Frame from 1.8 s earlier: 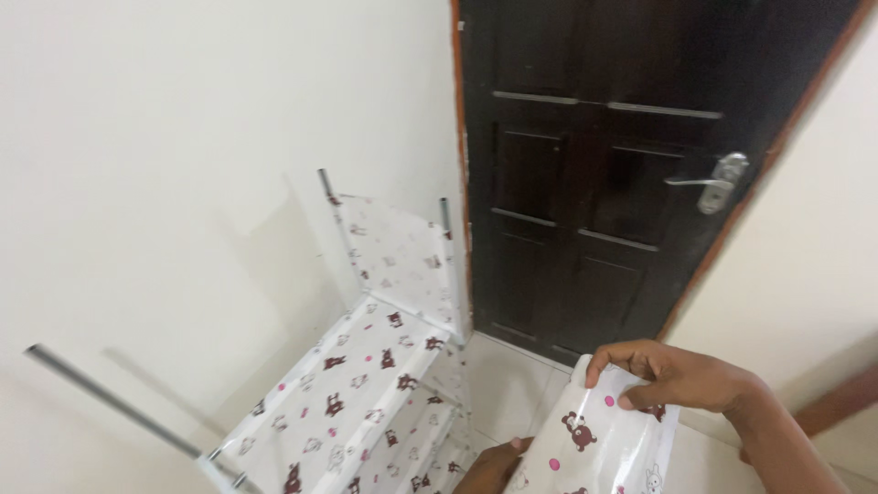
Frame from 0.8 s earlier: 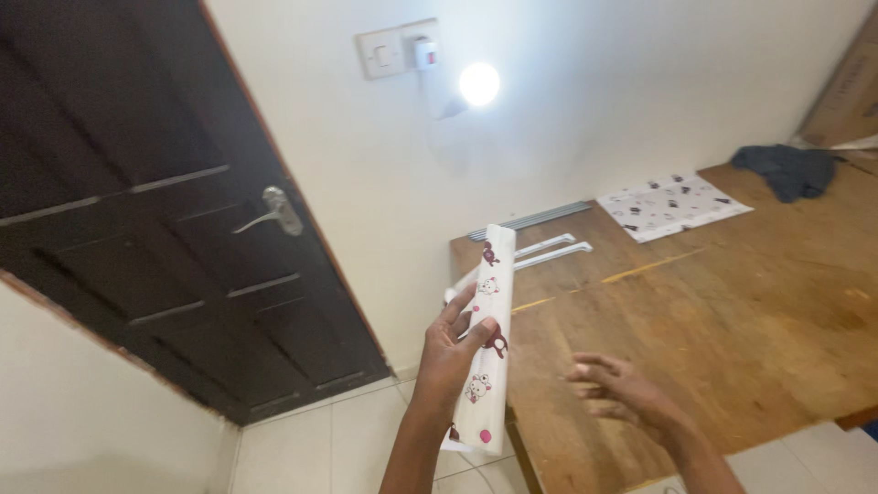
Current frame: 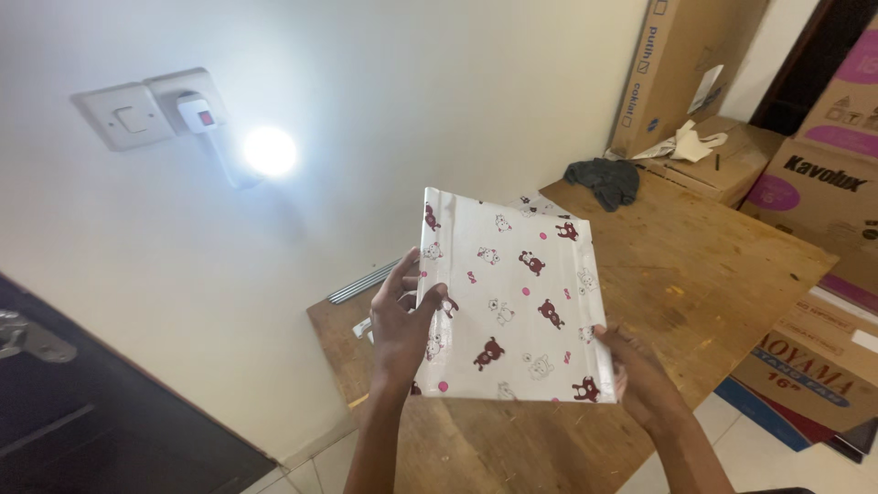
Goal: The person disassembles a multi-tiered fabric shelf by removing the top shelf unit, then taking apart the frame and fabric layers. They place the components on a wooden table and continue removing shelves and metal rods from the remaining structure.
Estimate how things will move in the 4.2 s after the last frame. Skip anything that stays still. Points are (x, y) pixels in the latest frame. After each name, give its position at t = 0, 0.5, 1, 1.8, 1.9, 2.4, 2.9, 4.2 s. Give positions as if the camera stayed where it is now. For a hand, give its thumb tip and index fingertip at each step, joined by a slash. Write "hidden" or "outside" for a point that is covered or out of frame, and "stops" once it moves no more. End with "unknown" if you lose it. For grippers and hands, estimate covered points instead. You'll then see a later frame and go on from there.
bear-print fabric panel: (510, 302) (584, 215) (609, 291) (599, 282) (599, 279) (609, 269) (628, 260) hidden
left hand: (443, 288)/(414, 250) (524, 211)/(506, 202) (559, 277)/(540, 259) (588, 321)/(564, 306) (587, 320)/(563, 305) (585, 314)/(566, 293) (575, 251)/(559, 250) unknown
right hand: (600, 331)/(585, 332) (653, 248)/(649, 255) (652, 319)/(652, 326) (619, 320)/(625, 331) (625, 312)/(631, 319) (636, 312)/(633, 299) (626, 233)/(624, 217) outside

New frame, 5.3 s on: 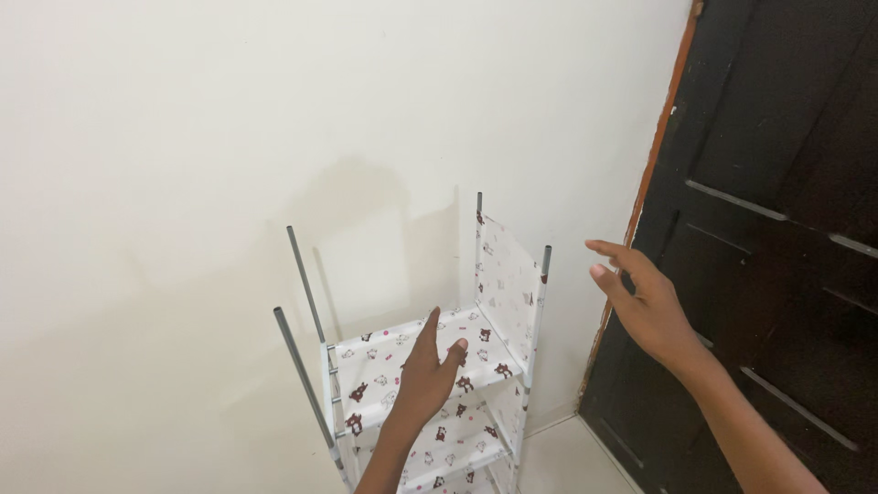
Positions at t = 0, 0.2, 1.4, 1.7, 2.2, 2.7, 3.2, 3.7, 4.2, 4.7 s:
bear-print fabric panel: (508, 285) (508, 285) (501, 292) (509, 260) (523, 203) (532, 155) (645, 134) (666, 354) outside hidden
left hand: (464, 343)/(434, 311) (473, 337)/(450, 298) (461, 382)/(453, 350) (463, 381)/(455, 348) (465, 374)/(459, 337) (520, 231)/(530, 236) (547, 229)/(543, 207) (618, 303)/(628, 256) outside outside
right hand: (593, 268)/(590, 245) (524, 234)/(528, 227) (505, 261)/(497, 252) (514, 219)/(503, 211) (544, 149)/(531, 139) (566, 104)/(553, 92) (736, 120)/(735, 96) (756, 362)/(829, 345) outside unknown

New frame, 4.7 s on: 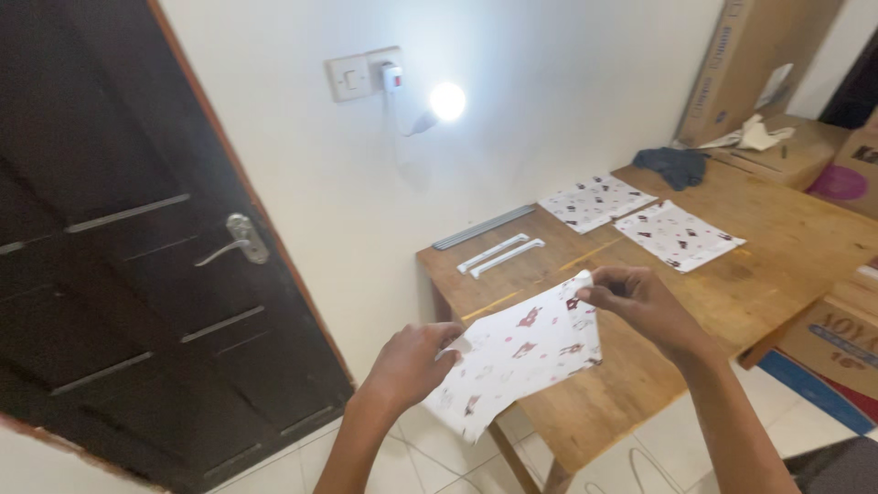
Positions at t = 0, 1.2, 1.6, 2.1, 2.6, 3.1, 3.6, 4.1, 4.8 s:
bear-print fabric panel: (519, 351) (746, 212) (706, 217) (708, 232) (677, 247) (665, 243) (685, 222) (733, 171) hidden
left hand: (458, 354)/(458, 340) (641, 239)/(640, 243) (632, 240)/(623, 238) (643, 230)/(636, 228) (657, 281)/(632, 277) (669, 283)/(653, 285) (655, 246)/(643, 247) (654, 140)/(625, 140) (576, 227)/(526, 239)
right hand: (582, 292)/(581, 303) (826, 229)/(843, 220) (777, 252)/(778, 257) (745, 280)/(751, 282) (686, 286)/(684, 292) (673, 279)/(675, 287) (689, 245)/(699, 262) (704, 125)/(703, 121) (592, 214)/(574, 175)

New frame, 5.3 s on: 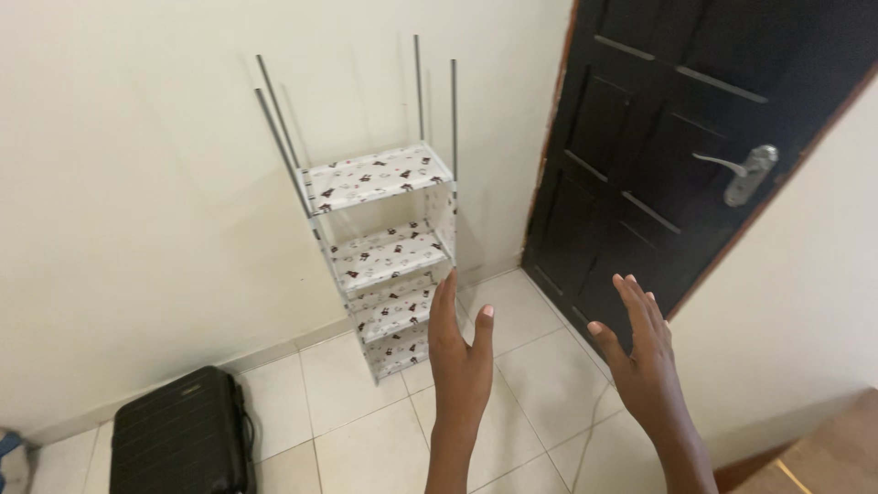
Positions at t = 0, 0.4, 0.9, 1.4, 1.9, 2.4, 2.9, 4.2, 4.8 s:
gray metal rod: (284, 154) (284, 154) (284, 154) (270, 148) (286, 150) (291, 151) (292, 154) (285, 150) (292, 72)
left hand: (487, 307)/(451, 272) (330, 250)/(291, 238) (280, 195)/(253, 194) (294, 201)/(284, 195) (295, 204)/(289, 192) (297, 204)/(295, 197) stops
right hand: (593, 327)/(622, 283) (439, 242)/(454, 214) (347, 153)/(353, 145) (253, 146)/(256, 157) (262, 145)/(275, 166) (262, 152)/(280, 164) (269, 156)/(278, 176) (260, 146)/(269, 162) (257, 71)/(277, 95)

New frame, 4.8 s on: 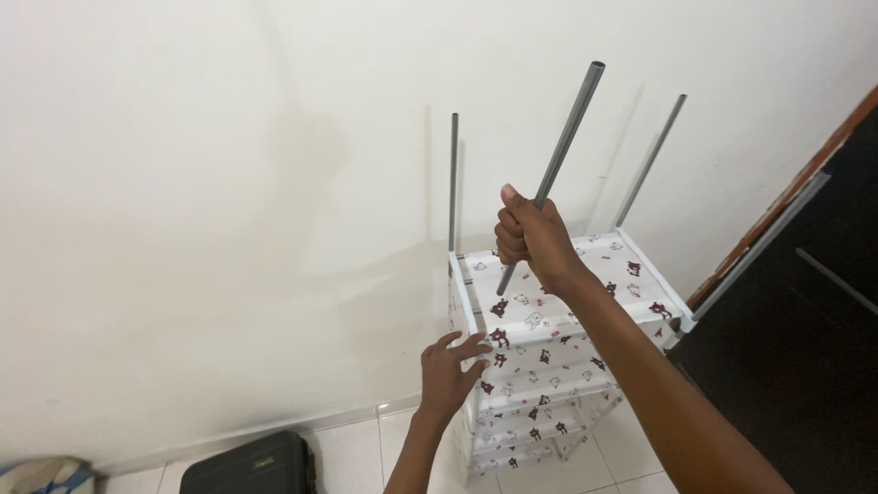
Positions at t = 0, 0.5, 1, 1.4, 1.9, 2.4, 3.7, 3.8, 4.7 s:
gray metal rod: (549, 182) (775, 275) (841, 263) (785, 258) (786, 270) outside hidden hidden hidden
left hand: (485, 365)/(487, 349) (591, 352)/(588, 329) (694, 340)/(686, 312) (675, 335)/(684, 302) (703, 333)/(689, 306) (782, 396)/(787, 384) outside outside outside
right hand: (511, 191)/(535, 235) (720, 274)/(694, 281) (762, 288)/(747, 263) (716, 288)/(709, 290) (719, 300)/(702, 300) outside/(872, 346) unknown

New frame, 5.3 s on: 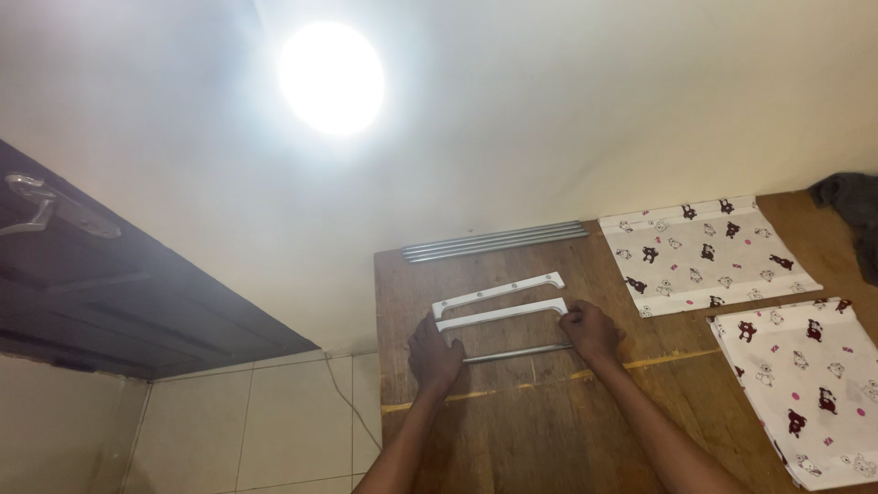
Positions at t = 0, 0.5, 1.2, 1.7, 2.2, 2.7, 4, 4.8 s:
gray metal rod: (513, 353) (513, 353) (533, 385) (515, 338) (511, 332) (510, 319) hidden hidden
left hand: (455, 342)/(428, 312) (454, 333)/(436, 313) (474, 403)/(479, 392) (431, 364)/(428, 357) (437, 366)/(426, 347) (437, 365)/(420, 342) outside outside
right hand: (564, 318)/(568, 312) (556, 305)/(564, 271) (584, 380)/(580, 363) (588, 333)/(591, 321) (582, 328)/(593, 316) (588, 344)/(596, 332) outside outside

